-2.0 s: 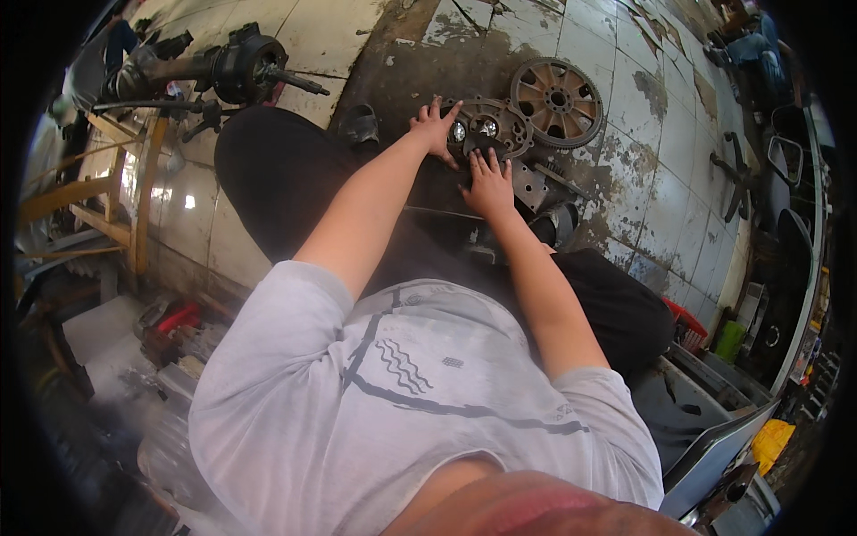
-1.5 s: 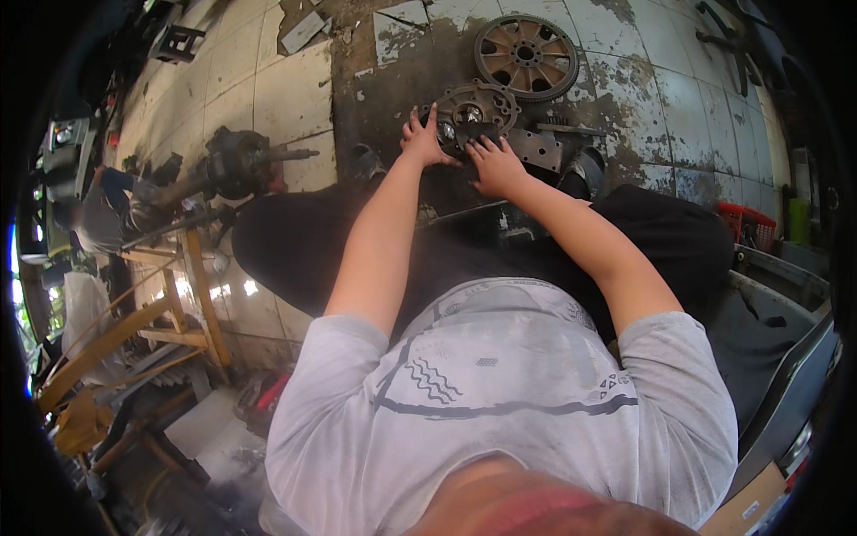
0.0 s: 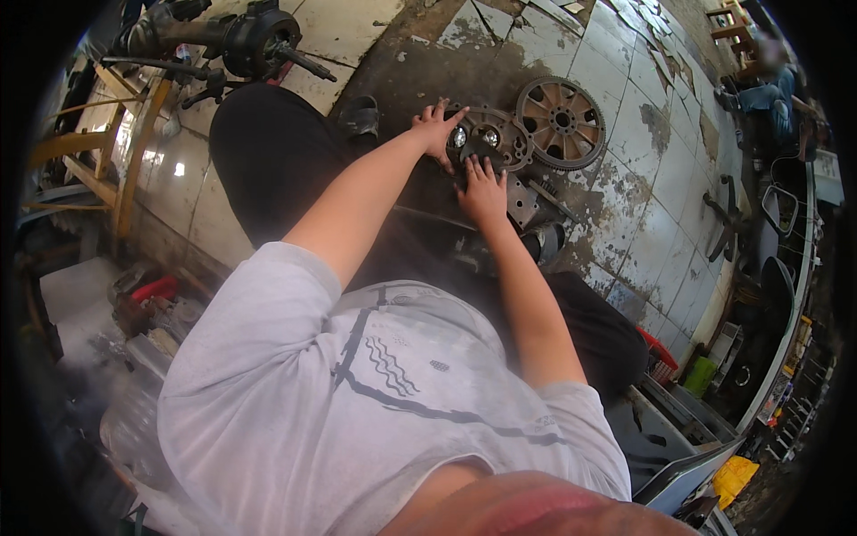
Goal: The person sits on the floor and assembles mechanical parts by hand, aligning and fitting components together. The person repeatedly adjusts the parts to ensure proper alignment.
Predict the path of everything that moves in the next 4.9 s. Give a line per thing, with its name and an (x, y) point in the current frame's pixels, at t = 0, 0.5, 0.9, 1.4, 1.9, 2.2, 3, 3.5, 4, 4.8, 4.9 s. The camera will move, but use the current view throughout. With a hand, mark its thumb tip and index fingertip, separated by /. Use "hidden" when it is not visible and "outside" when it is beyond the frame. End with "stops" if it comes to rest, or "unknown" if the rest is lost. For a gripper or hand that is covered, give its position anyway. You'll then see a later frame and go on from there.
dark piece of sandpaper: (479, 157) (481, 155) (486, 153) (483, 148) (563, 113) (525, 138) (514, 132) stops
right hand: (459, 187)/(471, 157) (461, 188)/(474, 157) (459, 194)/(473, 158) (481, 183)/(474, 163) (553, 133)/(561, 123) (531, 151)/(536, 143) (487, 145)/(509, 126) stops

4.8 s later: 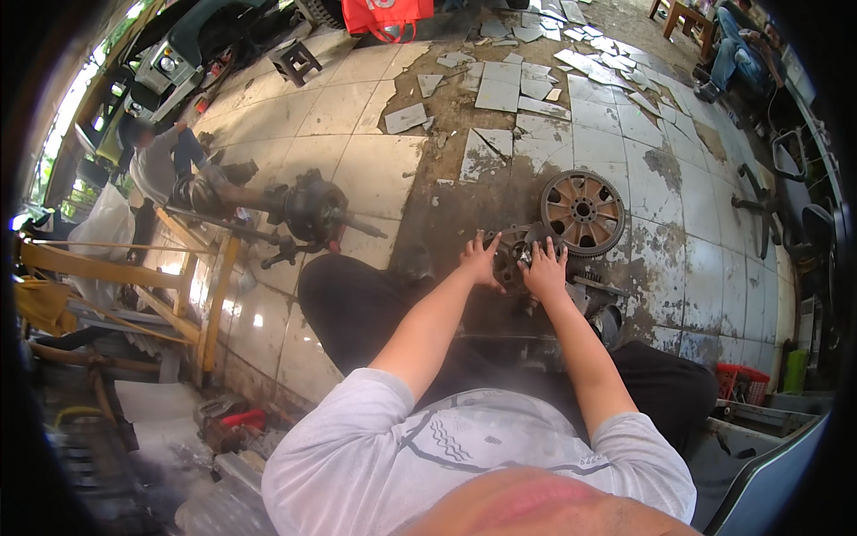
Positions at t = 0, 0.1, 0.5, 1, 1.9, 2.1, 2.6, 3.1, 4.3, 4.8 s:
right hand: (522, 260)/(539, 239) (523, 260)/(540, 238) (523, 263)/(539, 241) (523, 262)/(539, 241) (524, 260)/(540, 240) (524, 260)/(540, 240) (525, 262)/(540, 240) (526, 262)/(540, 241) (531, 255)/(538, 238) (540, 250)/(540, 246)

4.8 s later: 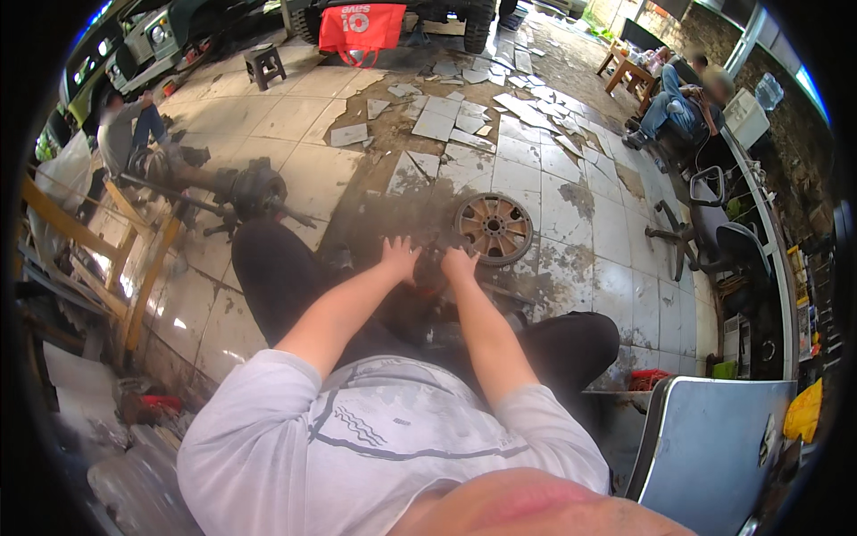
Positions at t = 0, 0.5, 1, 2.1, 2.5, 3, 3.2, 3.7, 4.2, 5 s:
gray metal gear housing: (428, 261) (427, 254) (427, 254) (422, 240) (431, 250) (429, 253) (430, 251) (429, 251) (429, 252) hidden
dark piece of sandpaper: (453, 243) (446, 255) (464, 271) (432, 267) (461, 263) (447, 265) (442, 267) (440, 266) (426, 275) (440, 271)
left hand: (410, 286)/(416, 244) (430, 285)/(433, 246) (432, 296)/(433, 267) (414, 291)/(416, 258) (411, 280)/(409, 239) (407, 286)/(405, 236) (407, 286)/(405, 235) unknown
right hand: (446, 255)/(446, 253) (446, 273)/(446, 269) (473, 282)/(472, 277) (443, 283)/(445, 269) (455, 276)/(461, 262) (437, 292)/(440, 269) (429, 292)/(433, 270) (425, 297)/(427, 272) (434, 303)/(425, 278) (443, 305)/(433, 275)

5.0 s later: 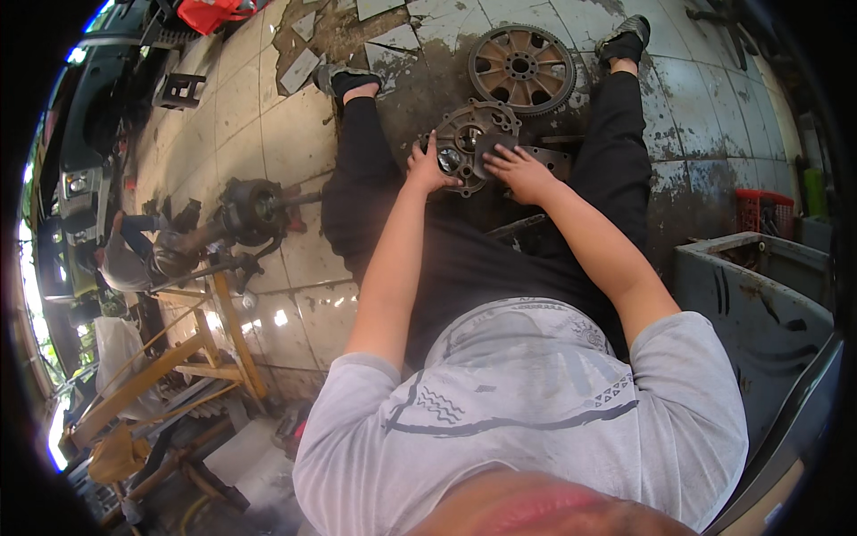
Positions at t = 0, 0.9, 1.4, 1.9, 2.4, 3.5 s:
dark piece of sandpaper: (493, 150) (502, 129) (464, 101) (456, 116) (463, 109) (463, 106)
right hand: (515, 187)/(487, 158) (515, 161)/(493, 142) (477, 121)/(469, 109) (454, 147)/(452, 122) (453, 149)/(448, 126) (456, 142)/(452, 120)

